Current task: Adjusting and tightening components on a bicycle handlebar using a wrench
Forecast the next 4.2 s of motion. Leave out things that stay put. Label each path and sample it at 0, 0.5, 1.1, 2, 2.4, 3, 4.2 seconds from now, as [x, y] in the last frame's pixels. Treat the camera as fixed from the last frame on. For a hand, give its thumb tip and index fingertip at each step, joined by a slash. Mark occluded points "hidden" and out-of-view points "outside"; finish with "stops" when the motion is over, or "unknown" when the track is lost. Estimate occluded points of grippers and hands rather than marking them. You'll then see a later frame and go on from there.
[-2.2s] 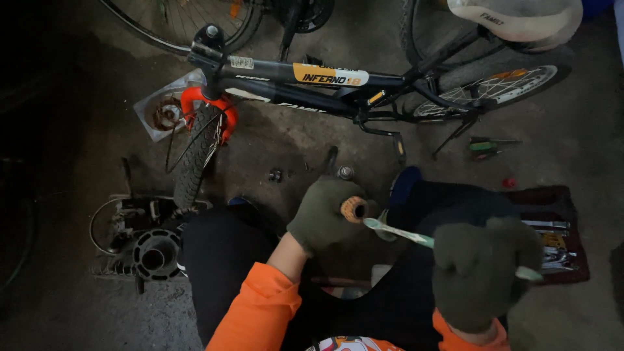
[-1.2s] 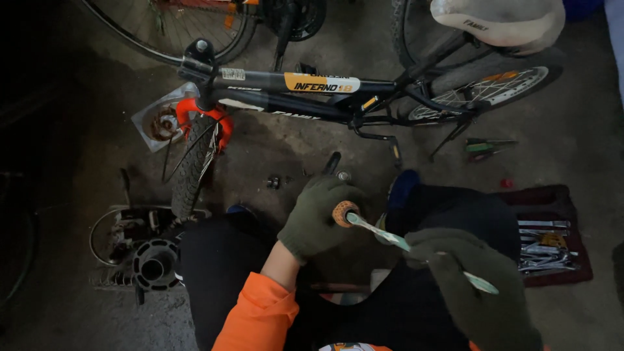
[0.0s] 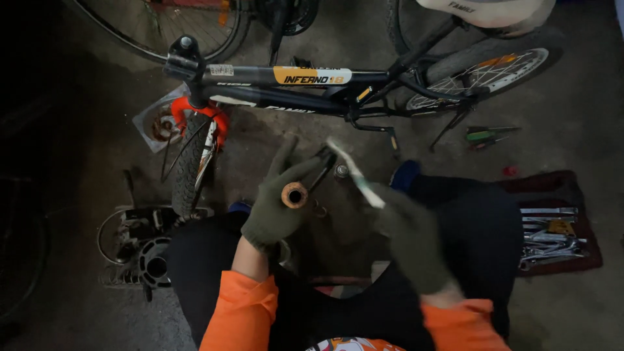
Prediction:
black handlebar with orange grips: [321, 174] [322, 181] [320, 180] [311, 184] [308, 183] [311, 181] [317, 185]
green and white toothbrush: [365, 187] [317, 226] [325, 213] [311, 221] [301, 212] [304, 201] [304, 218]
left hand: [306, 200]/[319, 163] [317, 201]/[321, 172] [314, 211]/[320, 179] [284, 220]/[288, 197] [285, 218]/[288, 202] [284, 217]/[285, 204] [292, 211]/[285, 209]
right hand: [379, 211]/[372, 198] [315, 233]/[314, 226] [327, 231]/[333, 225] [310, 234]/[314, 223] [294, 223]/[295, 208] [316, 229]/[307, 205] [300, 235]/[290, 228]

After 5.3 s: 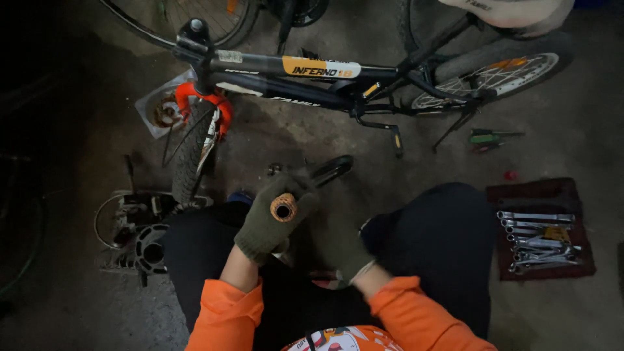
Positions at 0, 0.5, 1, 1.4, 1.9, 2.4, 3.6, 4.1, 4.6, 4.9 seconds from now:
green and white toothbrush: [316, 195] [338, 190] [302, 215] [326, 192] [311, 212] [325, 199] [352, 187] [335, 192] [331, 188] [322, 204]
left hand: [312, 202]/[297, 204] [310, 203]/[302, 202] [303, 203]/[295, 197] [304, 207]/[297, 201] [306, 198]/[296, 185] [313, 207]/[304, 201] [310, 205]/[297, 205] [308, 205]/[300, 167] [307, 201]/[300, 198] [314, 206]/[301, 209]
right hand: [312, 212]/[310, 209] [329, 210]/[332, 195] [304, 232]/[302, 212] [327, 197]/[325, 191] [312, 230]/[312, 216] [319, 210]/[321, 196] [353, 202]/[351, 197] [331, 204]/[336, 203] [329, 207]/[333, 195] [313, 210]/[318, 202]

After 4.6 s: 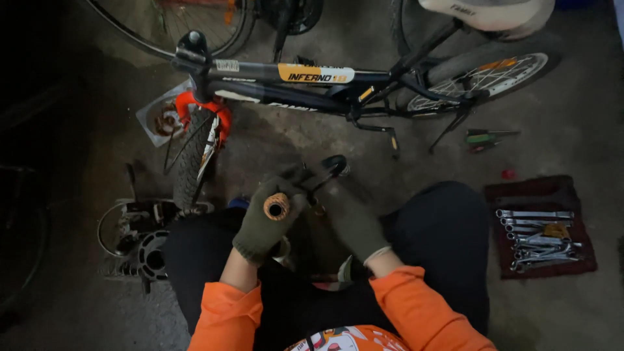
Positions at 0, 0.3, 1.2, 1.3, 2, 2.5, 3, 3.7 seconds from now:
green and white toothbrush: [326, 187] [317, 204] [319, 201] [329, 199] [339, 185] [338, 183] [322, 196] [343, 189]
left hand: [301, 201]/[294, 199] [308, 206]/[295, 209] [288, 183]/[278, 206] [285, 181]/[278, 202] [272, 175]/[270, 174] [275, 185]/[274, 184] [275, 197]/[276, 196] [269, 207]/[272, 208]
right hand: [324, 206]/[328, 195] [308, 210]/[313, 202] [319, 214]/[320, 227] [328, 206]/[330, 218] [339, 198]/[339, 189] [338, 191]/[335, 193] [326, 205]/[324, 200] [338, 197]/[340, 208]

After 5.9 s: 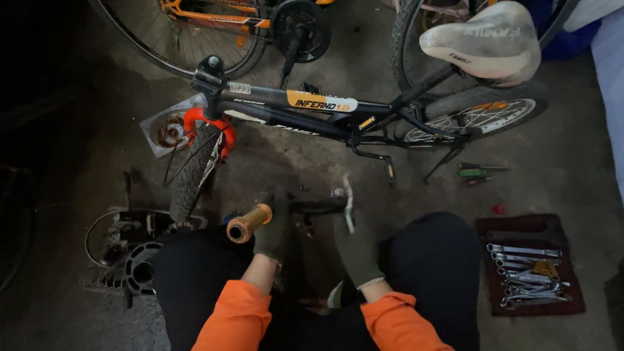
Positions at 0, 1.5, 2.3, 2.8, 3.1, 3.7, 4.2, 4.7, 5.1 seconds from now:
black handlebar with orange grips: [319, 209] [390, 207] [386, 209] [390, 210] stops
green and white toothbrush: [349, 212] [431, 255] [320, 244] [314, 232] [312, 226] [311, 213] [309, 215] [330, 222] [312, 214]
left hand: [283, 215]/[280, 200] [263, 183]/[274, 178] [268, 197]/[284, 171] [271, 198]/[286, 172] [280, 197]/[292, 172] [289, 187]/[297, 176] [277, 202]/[291, 172] [275, 204]/[290, 180] [276, 204]/[292, 180]
right hand: [346, 214]/[347, 212] [431, 286]/[431, 266] [329, 276]/[327, 243] [324, 260]/[321, 213] [312, 254]/[310, 205] [314, 257]/[313, 212] [315, 258]/[313, 211] [337, 266]/[334, 222] [321, 268]/[320, 225]

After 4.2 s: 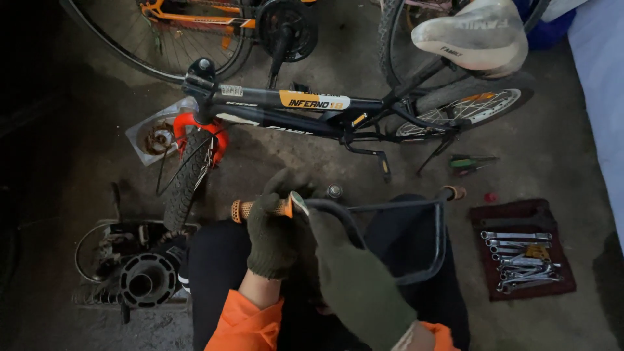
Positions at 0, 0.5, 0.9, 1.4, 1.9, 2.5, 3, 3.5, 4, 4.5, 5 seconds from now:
green and white toothbrush: [309, 214] [330, 220] [312, 214] [306, 249] [308, 232] [322, 250] [318, 249] [358, 237] [362, 235] [350, 246] [355, 244]
left hand: [274, 203]/[287, 173] [273, 205]/[286, 180] [274, 205]/[289, 180] [269, 199]/[283, 182] [278, 198]/[297, 183] [288, 200]/[297, 181] [287, 204]/[302, 188] [287, 207]/[300, 183] [281, 201]/[289, 182] [258, 195]/[263, 187] [255, 194]/[259, 191]
right hand: [318, 258]/[314, 210] [339, 265]/[334, 220] [323, 267]/[319, 224] [303, 275]/[311, 232] [306, 261]/[312, 221] [327, 277]/[323, 266] [319, 282]/[314, 264] [360, 267]/[354, 213] [369, 265]/[362, 219] [364, 276]/[351, 230] [363, 275]/[356, 231]

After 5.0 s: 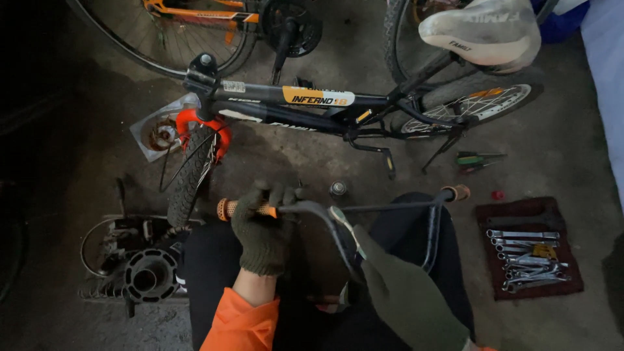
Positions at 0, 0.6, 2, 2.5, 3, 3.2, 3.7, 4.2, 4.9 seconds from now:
green and white toothbrush: [357, 242] [352, 241] [342, 236] [352, 246] [354, 257] [339, 231] [350, 235] [350, 237] [360, 251]
left hand: [256, 191]/[260, 189] [259, 195]/[266, 189] [282, 187]/[296, 179] [279, 188]/[297, 175] [273, 191]/[294, 177] [275, 192]/[292, 180] [280, 188]/[296, 180] [281, 186]/[297, 177] [286, 193]/[299, 178]
right hand: [365, 273]/[357, 229] [363, 268]/[352, 220] [349, 260]/[345, 220] [357, 273]/[354, 226] [360, 286]/[357, 237] [344, 260]/[340, 216] [356, 267]/[348, 216] [357, 264]/[348, 216] [367, 281]/[362, 233]

